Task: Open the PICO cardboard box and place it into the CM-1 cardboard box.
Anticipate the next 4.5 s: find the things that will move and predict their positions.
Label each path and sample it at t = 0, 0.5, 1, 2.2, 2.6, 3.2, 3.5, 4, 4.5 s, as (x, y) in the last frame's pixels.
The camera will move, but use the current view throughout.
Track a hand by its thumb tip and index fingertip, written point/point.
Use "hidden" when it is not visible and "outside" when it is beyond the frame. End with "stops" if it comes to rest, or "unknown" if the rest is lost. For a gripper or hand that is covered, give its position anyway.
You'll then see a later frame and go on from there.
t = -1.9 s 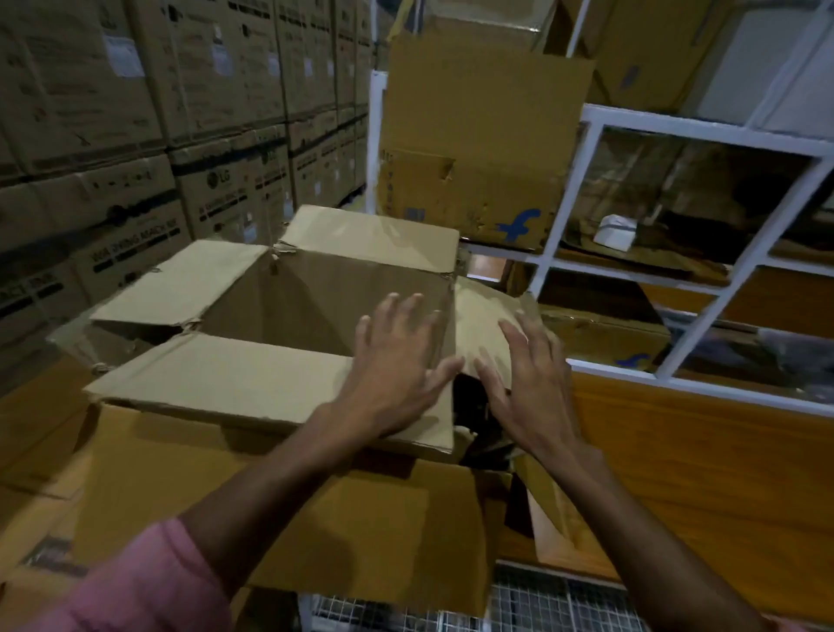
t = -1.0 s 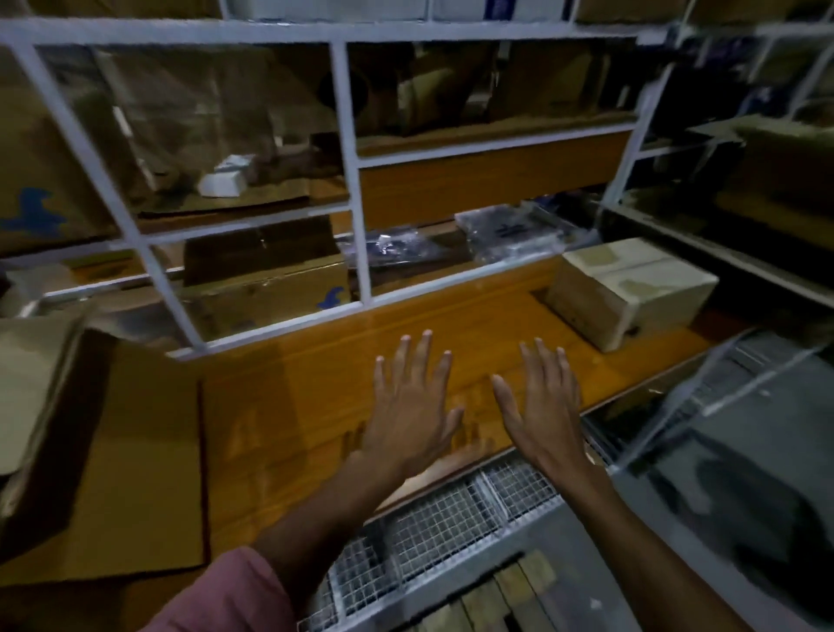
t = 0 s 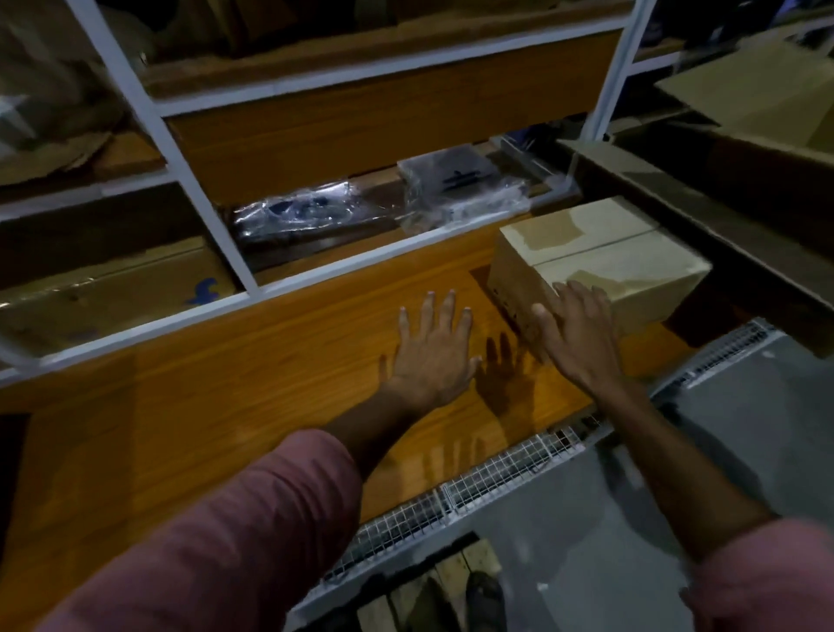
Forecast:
small PICO cardboard box: (593, 271) (557, 270) (372, 322) (249, 349) (240, 370) (239, 361) (259, 400) (261, 400) (267, 394)
left hand: (483, 352)/(466, 305) (538, 333)/(524, 286) (329, 397)/(323, 348) (115, 442)/(1, 398) (68, 473)/(25, 443) (56, 455)/outside (110, 507)/(19, 463) (169, 489)/(134, 475) (190, 470)/(167, 425)
right hand: (541, 303)/(555, 287) (534, 313)/(536, 292) (318, 388)/(323, 352) (255, 399)/(290, 307) (256, 408)/(308, 359) (271, 371)/(301, 298) (298, 442)/(314, 375) (256, 452)/(259, 434) (215, 455)/(212, 424)

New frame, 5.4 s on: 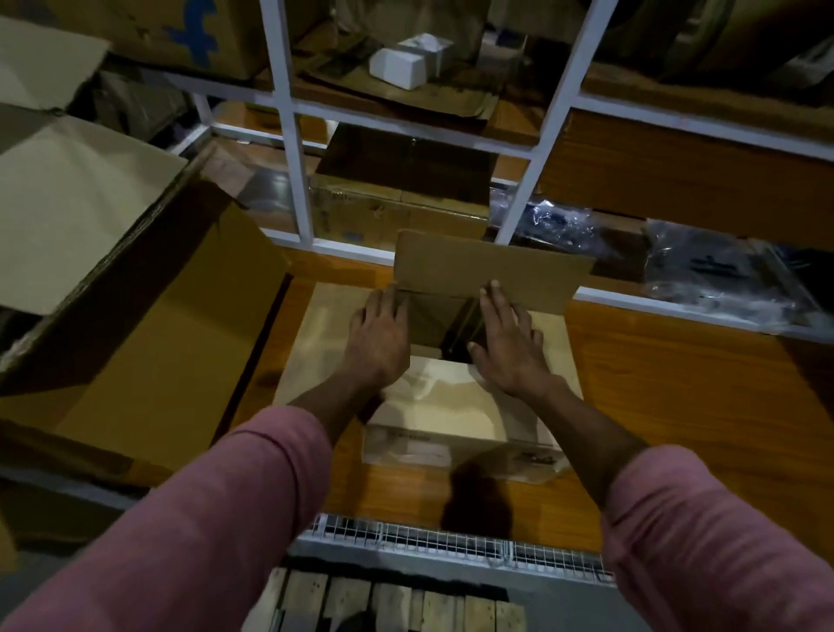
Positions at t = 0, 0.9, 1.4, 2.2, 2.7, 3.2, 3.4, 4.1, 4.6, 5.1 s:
small PICO cardboard box: (456, 375) (458, 374) (471, 374) (478, 382) (475, 382) (482, 372) (482, 372) (485, 404) (482, 377) (485, 370)
left hand: (402, 343)/(404, 297) (389, 340)/(389, 289) (388, 360)/(374, 346) (449, 399)/(428, 375) (451, 401)/(434, 378) (458, 387)/(443, 368) (473, 377)/(451, 350) (488, 463)/(479, 443) (458, 429)/(460, 425) (468, 448)/(461, 399)
right hand: (471, 344)/(485, 290) (464, 338)/(469, 299) (441, 391)/(448, 375) (515, 392)/(525, 362) (577, 408)/(574, 409) (572, 406)/(577, 404) (576, 404)/(589, 392) (530, 471)/(516, 456) (524, 458)/(515, 436) (517, 462)/(530, 425)

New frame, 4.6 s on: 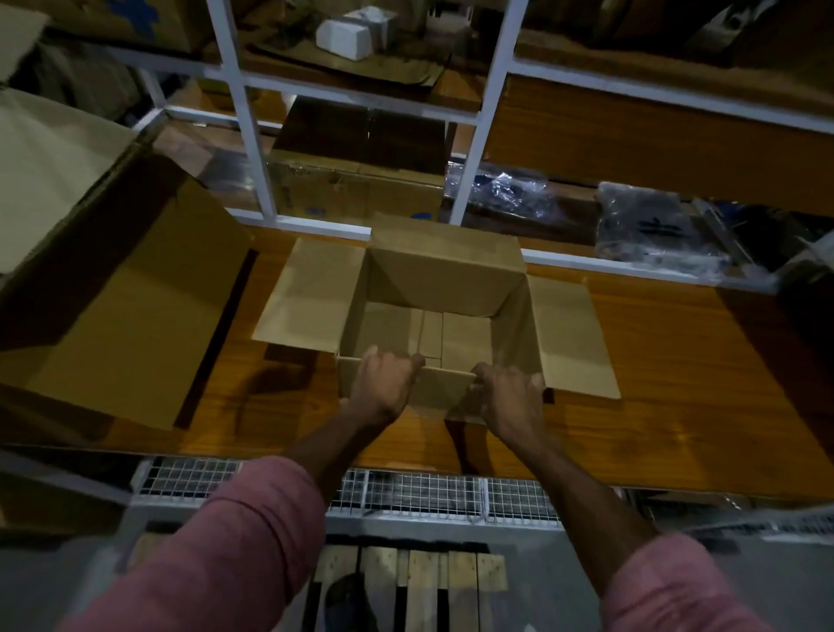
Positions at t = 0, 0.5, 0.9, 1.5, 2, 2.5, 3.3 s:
small PICO cardboard box: (438, 326) (440, 320) (437, 328) (438, 306) (429, 243) outside outside
left hand: (416, 372)/(419, 370) (427, 390)/(420, 347) (405, 420)/(382, 341) (379, 388)/(376, 289) (329, 362)/(300, 222) unknown
right hand: (479, 397)/(471, 378) (473, 401)/(484, 368) (469, 417)/(508, 368) (466, 405)/(510, 315) (481, 393)/(566, 277) (75, 291)/outside outside

